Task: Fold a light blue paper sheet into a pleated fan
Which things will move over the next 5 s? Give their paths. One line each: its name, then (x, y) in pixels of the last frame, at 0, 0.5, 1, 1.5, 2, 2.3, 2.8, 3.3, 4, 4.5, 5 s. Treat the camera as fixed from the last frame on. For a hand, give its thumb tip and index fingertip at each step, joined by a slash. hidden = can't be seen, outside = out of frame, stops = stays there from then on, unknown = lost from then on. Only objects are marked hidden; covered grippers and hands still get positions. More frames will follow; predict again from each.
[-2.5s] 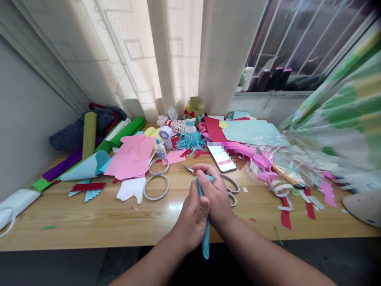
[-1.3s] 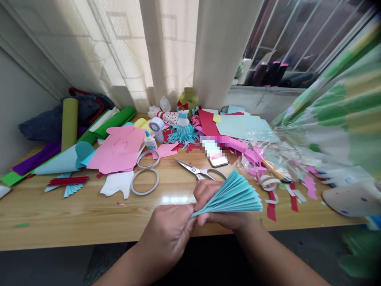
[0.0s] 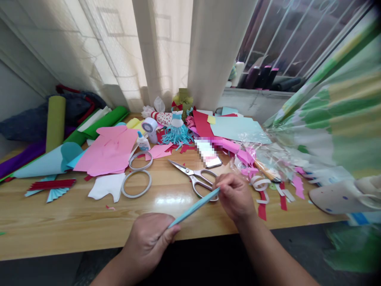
light blue pleated paper fan: (195, 207) (192, 204) (155, 188) (195, 184) (190, 183) (191, 190) (186, 188) (187, 194) (188, 194) (184, 200) (181, 205)
left hand: (172, 224)/(168, 243) (176, 215)/(169, 224) (127, 222)/(128, 229) (188, 218)/(186, 197) (180, 189)/(178, 180) (189, 195)/(179, 173) (181, 184)/(175, 168) (187, 188)/(181, 170) (188, 190)/(187, 176) (187, 194)/(187, 187) (183, 187)/(182, 191)
right hand: (228, 179)/(228, 187) (179, 214)/(181, 215) (232, 189)/(233, 195) (196, 180)/(199, 182) (205, 184)/(201, 173) (203, 183)/(200, 173) (193, 184)/(193, 170) (188, 189)/(187, 174) (186, 193)/(186, 179) (196, 182)/(189, 170) (188, 196)/(191, 204)

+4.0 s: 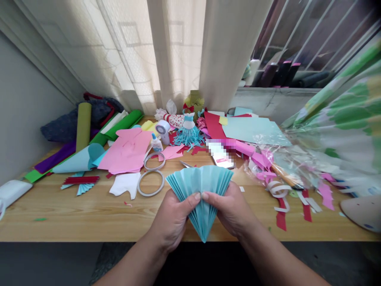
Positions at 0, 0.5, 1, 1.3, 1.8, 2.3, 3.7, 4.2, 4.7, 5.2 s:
light blue pleated paper fan: (201, 195) (197, 201) (195, 206) (195, 206) (199, 211) (199, 224) (203, 225) (202, 236) (200, 228) (206, 246)
left hand: (202, 191)/(200, 177) (201, 195)/(201, 188) (197, 188)/(196, 192) (197, 192)/(192, 182) (199, 201)/(205, 198) (196, 198)/(201, 198) (198, 212)/(198, 222) (196, 212)/(189, 227) (204, 217)/(203, 216) (208, 224)/(203, 230)
right hand: (200, 194)/(199, 180) (209, 184)/(202, 171) (202, 197)/(205, 205) (205, 198)/(210, 207) (207, 202)/(208, 209) (207, 206)/(210, 213) (212, 212)/(220, 225) (208, 208)/(217, 216) (208, 212)/(215, 219) (210, 221)/(214, 228)

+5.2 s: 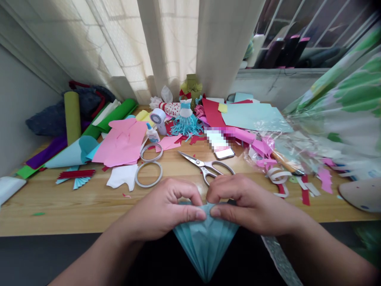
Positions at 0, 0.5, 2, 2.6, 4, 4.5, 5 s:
light blue pleated paper fan: (205, 237) (208, 237) (198, 182) (194, 190) (203, 187) (206, 182) (209, 168)
left hand: (208, 215)/(202, 221) (210, 217)/(199, 223) (180, 175)/(175, 186) (189, 191)/(182, 167) (189, 188)/(194, 179) (192, 188)/(190, 187) (185, 176)/(194, 175)
right hand: (209, 212)/(214, 218) (213, 215)/(214, 218) (228, 177)/(220, 163) (209, 201)/(211, 198) (226, 177)/(226, 189) (230, 167)/(225, 175) (240, 152)/(236, 164)

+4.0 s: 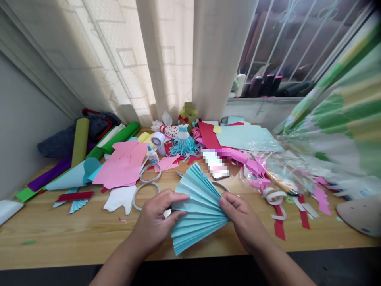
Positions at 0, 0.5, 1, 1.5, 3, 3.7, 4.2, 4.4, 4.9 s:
light blue pleated paper fan: (198, 208) (201, 203) (204, 189) (197, 198) (190, 213) (195, 196) (196, 205) (192, 208) (191, 206)
left hand: (184, 209)/(189, 200) (187, 210)/(185, 209) (181, 198)/(189, 196) (175, 193)/(174, 192) (164, 201)/(165, 202) (180, 189)/(186, 186) (184, 191)/(182, 195) (175, 194)/(173, 199) (160, 196)/(157, 199)
right hand: (219, 198)/(221, 210) (223, 187)/(219, 196) (231, 173)/(229, 185) (215, 202)/(211, 185) (218, 203)/(214, 182) (218, 192)/(217, 176) (219, 196)/(218, 180) (219, 198)/(218, 183) (218, 199)/(217, 182)

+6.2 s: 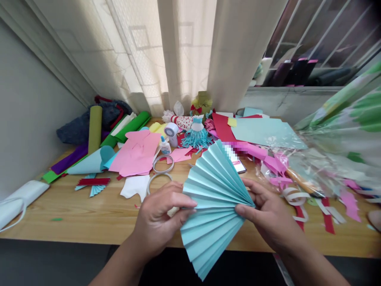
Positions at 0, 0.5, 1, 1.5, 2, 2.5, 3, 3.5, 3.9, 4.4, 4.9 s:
light blue pleated paper fan: (214, 205) (210, 211) (210, 217) (215, 221) (216, 216) (220, 216) (222, 207) (225, 216) (228, 212) (218, 219) (213, 217)
left hand: (192, 210)/(198, 208) (191, 208)/(192, 204) (200, 214)/(202, 210) (201, 217)/(208, 221) (204, 209)/(204, 215) (201, 215)/(203, 223) (202, 207)/(215, 209) (208, 214)/(214, 222) (207, 211)/(216, 222) (202, 212)/(205, 223) (194, 203)/(202, 208)
right hand: (235, 205)/(232, 180) (224, 206)/(219, 182) (208, 211)/(205, 206) (216, 212)/(211, 216) (215, 208)/(213, 209) (223, 203)/(221, 211) (225, 206)/(219, 209) (227, 211)/(219, 217) (224, 211)/(220, 220) (213, 213)/(213, 224) (213, 204)/(212, 212)

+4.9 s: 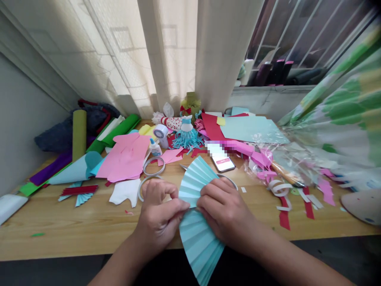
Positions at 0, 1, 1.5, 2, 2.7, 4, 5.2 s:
light blue pleated paper fan: (199, 214) (188, 210) (102, 157) (110, 139) stops
pink paper scrap with cut-outs: (126, 153) (126, 153) (126, 153) (126, 153) (126, 153) (128, 154) (211, 174)
left hand: (182, 203)/(190, 207) (171, 207)/(175, 213) (76, 161)/(72, 159) (102, 135)/(92, 126) (204, 180)/(198, 191) (128, 160)/(119, 156) (115, 150)/(107, 143)
right hand: (201, 202)/(200, 210) (199, 203)/(202, 212) (215, 195)/(210, 190) (215, 190)/(211, 187) (224, 151)/(222, 152) (174, 179)/(172, 180) (212, 160)/(213, 161)

